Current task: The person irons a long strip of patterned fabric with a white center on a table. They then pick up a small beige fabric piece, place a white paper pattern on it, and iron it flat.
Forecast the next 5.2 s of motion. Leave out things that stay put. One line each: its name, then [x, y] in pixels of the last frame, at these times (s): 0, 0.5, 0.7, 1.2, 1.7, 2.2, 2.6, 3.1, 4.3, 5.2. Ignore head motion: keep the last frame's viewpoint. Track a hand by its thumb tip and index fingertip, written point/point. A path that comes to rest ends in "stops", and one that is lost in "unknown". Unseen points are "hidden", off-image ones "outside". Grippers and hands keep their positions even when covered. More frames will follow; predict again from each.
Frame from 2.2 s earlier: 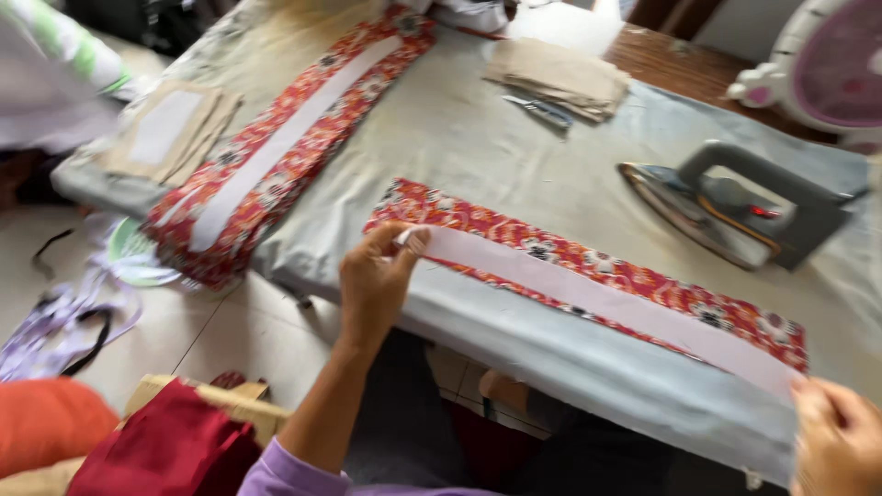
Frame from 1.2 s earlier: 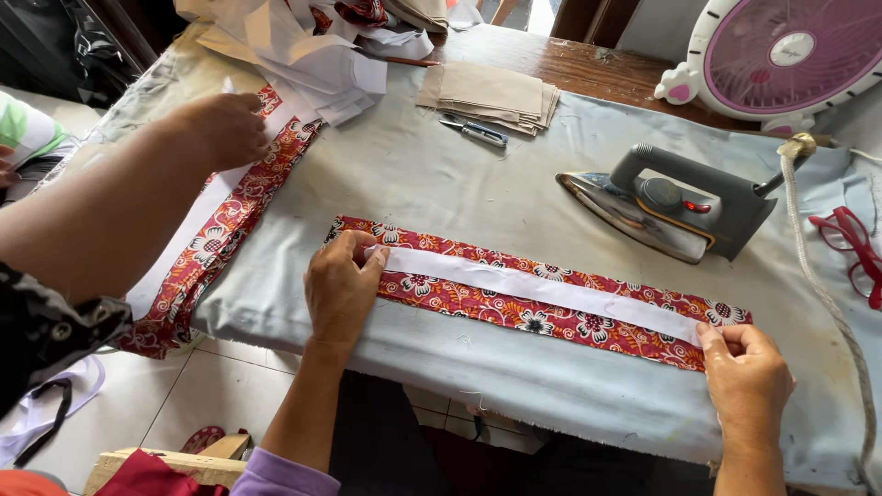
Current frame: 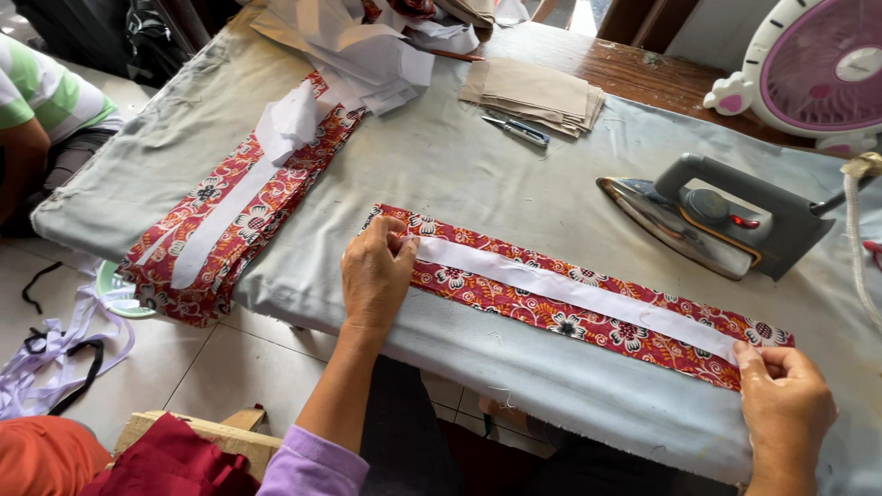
gray electric iron: [717, 218] [717, 218] [717, 218] [717, 218] [717, 218] [717, 218] [717, 218] [717, 218] [734, 271] [728, 337]
left hand: [415, 249]/[403, 239] [408, 247]/[400, 236] [410, 248]/[406, 238] [406, 254]/[394, 239] [613, 362]/[605, 314] [531, 321]/[514, 269] [506, 308]/[496, 262] [482, 294]/[461, 248] [480, 300]/[462, 247] [471, 295]/[431, 246]
right hand: [744, 353]/[752, 369] [744, 350]/[750, 365] [750, 359]/[759, 373] [744, 359]/[760, 366] [618, 351]/[629, 319] [683, 385]/[722, 353] [689, 387]/[726, 352] [690, 382]/[727, 349] [717, 227]/[761, 255] [696, 289]/[744, 317]

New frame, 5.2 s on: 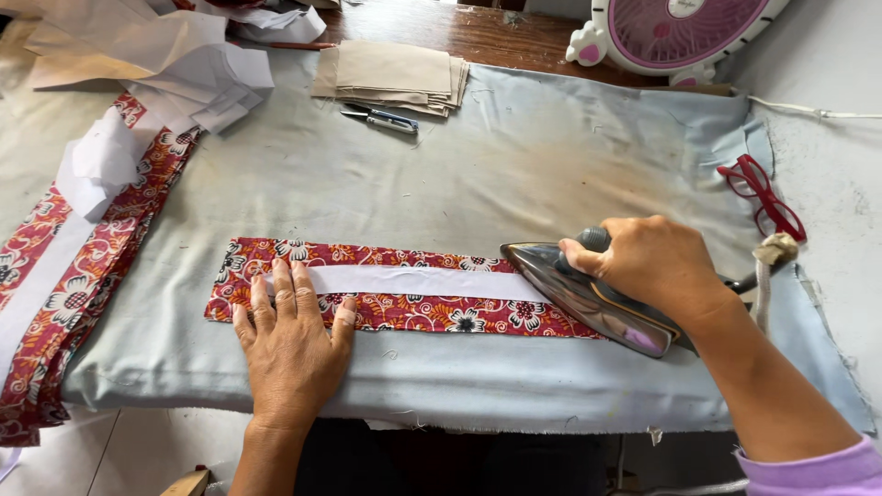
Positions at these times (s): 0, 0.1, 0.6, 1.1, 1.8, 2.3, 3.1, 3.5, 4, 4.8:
gray electric iron: [606, 292] [615, 292] [666, 259] [472, 271] [454, 279] [433, 282] [330, 282] stops
bunch of small white pattern pieces: [101, 164] [101, 164] [101, 164] [101, 164] [101, 164] [101, 164] [101, 164] [101, 164] [93, 147] [262, 142]
left hand: [352, 315]/[296, 272] [351, 313]/[296, 274] [348, 314]/[294, 270] [315, 314]/[290, 275] [276, 280]/[242, 251] [250, 282]/[224, 253] [141, 353]/[146, 335] [191, 313]/[168, 302] [160, 192]/[92, 134] [232, 138]/[207, 107]
right hand: [566, 255]/[615, 271] [579, 258]/[628, 271] [632, 193]/[678, 211] [426, 259]/[466, 242] [399, 271]/[439, 241] [378, 260]/[440, 265] [239, 268]/[308, 243] stops

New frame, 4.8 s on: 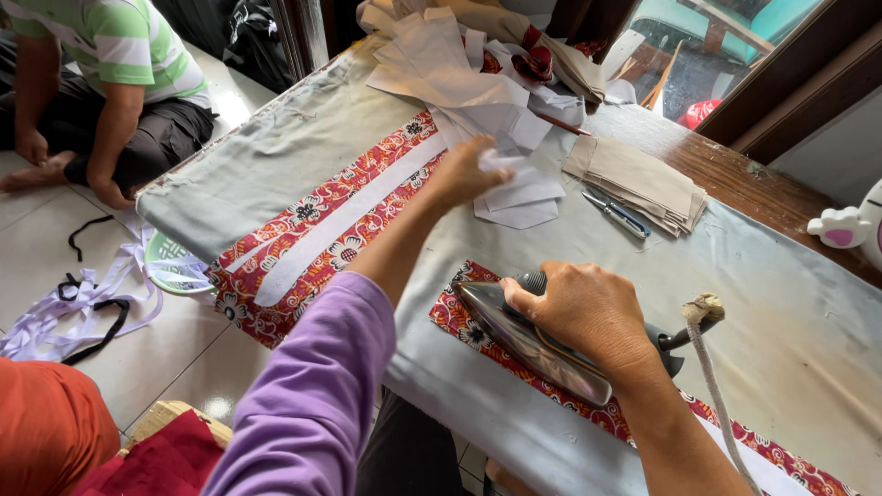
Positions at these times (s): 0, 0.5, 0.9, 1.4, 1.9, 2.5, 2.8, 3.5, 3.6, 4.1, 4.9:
gray electric iron: [551, 335] [555, 333] [556, 336] [557, 346] [608, 377] [672, 416] [751, 472] [768, 476] [769, 475] outside outside
red floral fabric strip: [599, 411] [599, 411] [599, 411] [599, 411] [599, 411] [599, 411] [599, 411] [667, 427] [670, 425] [677, 418] [720, 435]
left hand: [512, 182]/[501, 150] [421, 297]/[425, 287] [447, 319]/[427, 293] [443, 320]/[438, 290] [443, 320]/[438, 293] [528, 386]/[526, 334] [526, 386]/[527, 336] [475, 299]/[465, 289] [467, 290]/[457, 288] [466, 289]/[452, 284] [498, 328]/[486, 305]
right hand: [505, 294]/[545, 296] [511, 294]/[547, 296] [508, 294]/[546, 297] [520, 281]/[568, 297] [570, 319]/[614, 328] [625, 367]/[664, 385] [723, 435]/[753, 445] [770, 402]/[750, 433] [765, 399]/[747, 429] outside outside

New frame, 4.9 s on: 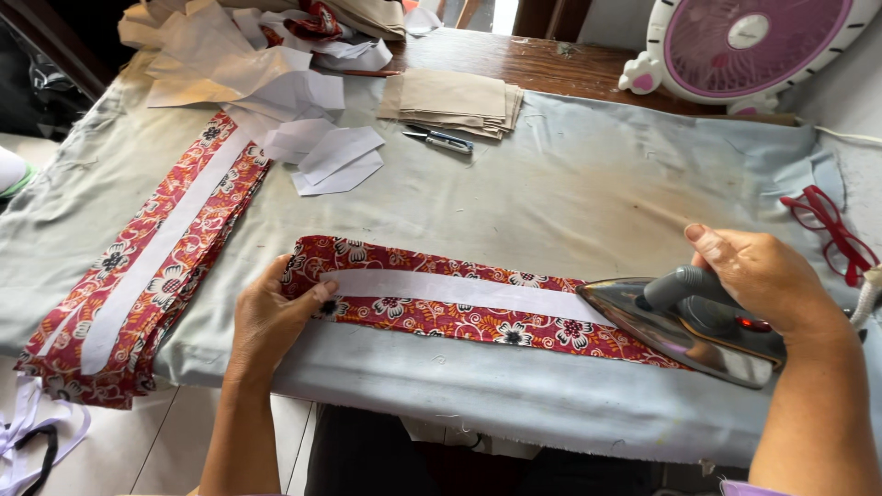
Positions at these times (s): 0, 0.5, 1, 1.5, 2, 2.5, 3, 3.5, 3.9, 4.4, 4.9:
gray electric iron: [689, 324] [690, 326] [691, 324] [690, 326] [688, 325] [690, 325] [689, 325] [688, 326] [687, 325] [684, 324] [702, 308]
left hand: [336, 293]/[322, 276] [315, 277]/[314, 298] [314, 271]/[307, 280] [301, 270]/[301, 277] [302, 271]/[299, 274] stops
right hand: [697, 242]/[707, 289] [703, 253]/[692, 268] [691, 243]/[703, 283] [693, 252]/[708, 291] [703, 259]/[690, 260] [700, 258]/[689, 259] [676, 262]/[720, 310] [675, 262]/[718, 310] [675, 262]/[715, 308] [662, 281]/[704, 309] [687, 249]/[724, 284]

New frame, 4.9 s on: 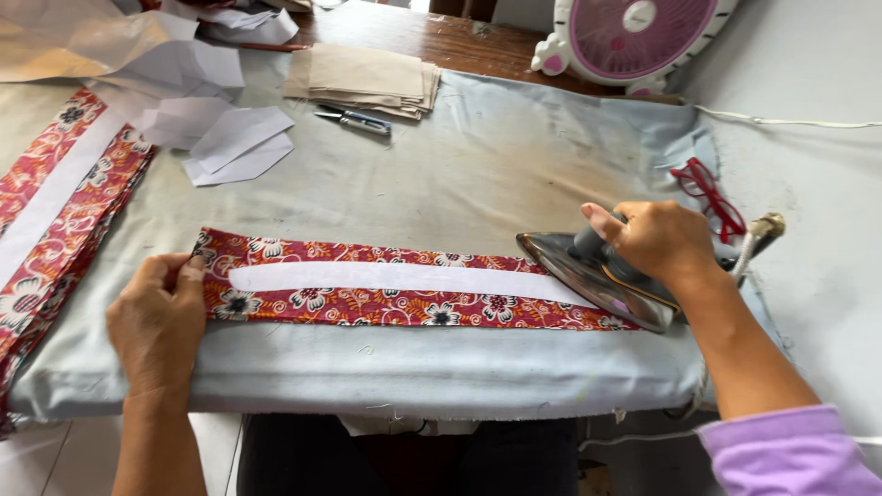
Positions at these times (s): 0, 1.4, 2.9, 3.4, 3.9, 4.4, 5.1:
gray electric iron: [606, 273] [472, 280] [466, 276] [475, 281] [480, 278] [482, 275] [417, 269]
red floral fabric strip: [419, 287] [332, 317] [273, 300] [334, 320] [355, 293] [356, 291] [279, 351]
left hand: [195, 270]/[194, 270] [206, 265]/[196, 267] [203, 262]/[189, 272] [206, 263]/[194, 268] [205, 262]/[192, 270] [204, 263]/[193, 271] [185, 266]/[172, 260]
right hand: [590, 219]/[623, 249] [426, 258]/[462, 268] [444, 240]/[480, 269] [440, 257]/[475, 258] [444, 268]/[488, 265] [448, 274]/[484, 253] [372, 239]/[416, 238]

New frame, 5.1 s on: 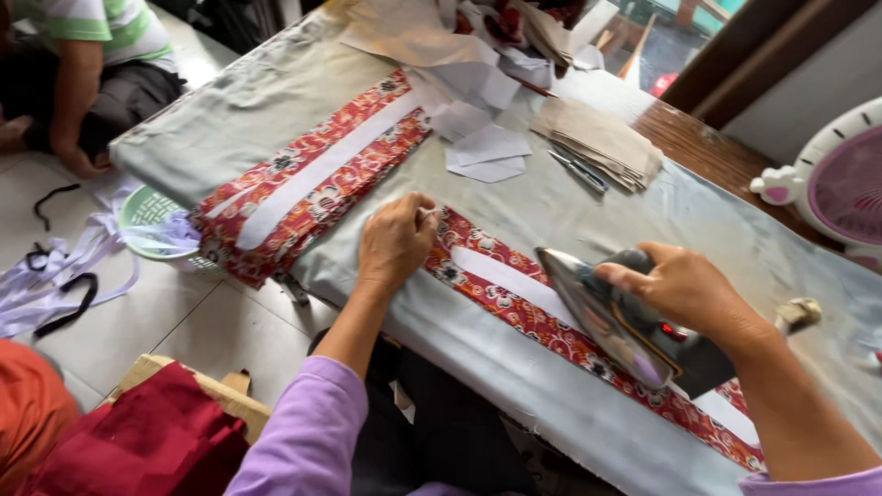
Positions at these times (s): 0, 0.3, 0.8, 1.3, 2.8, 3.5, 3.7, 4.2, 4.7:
gray electric iron: [627, 320] [541, 282] [540, 281] [542, 297] [521, 257] [538, 273] [533, 296] stops
red floral fabric strip: [565, 331] [534, 322] stops
left hand: [436, 224]/[429, 216] [410, 206]/[412, 195] [442, 221]/[426, 206] [440, 220]/[425, 203] [418, 259]/[394, 231] [417, 258]/[395, 233] [416, 259]/[396, 233] [439, 228]/[418, 201] [441, 227]/[418, 200]
right hand: [604, 278]/[634, 295] [497, 249]/[528, 238] [498, 258]/[525, 259] [504, 281]/[525, 281] [482, 238]/[514, 231] [491, 235]/[525, 240] [487, 265]/[522, 266] [487, 266]/[521, 270] [487, 272]/[524, 282]

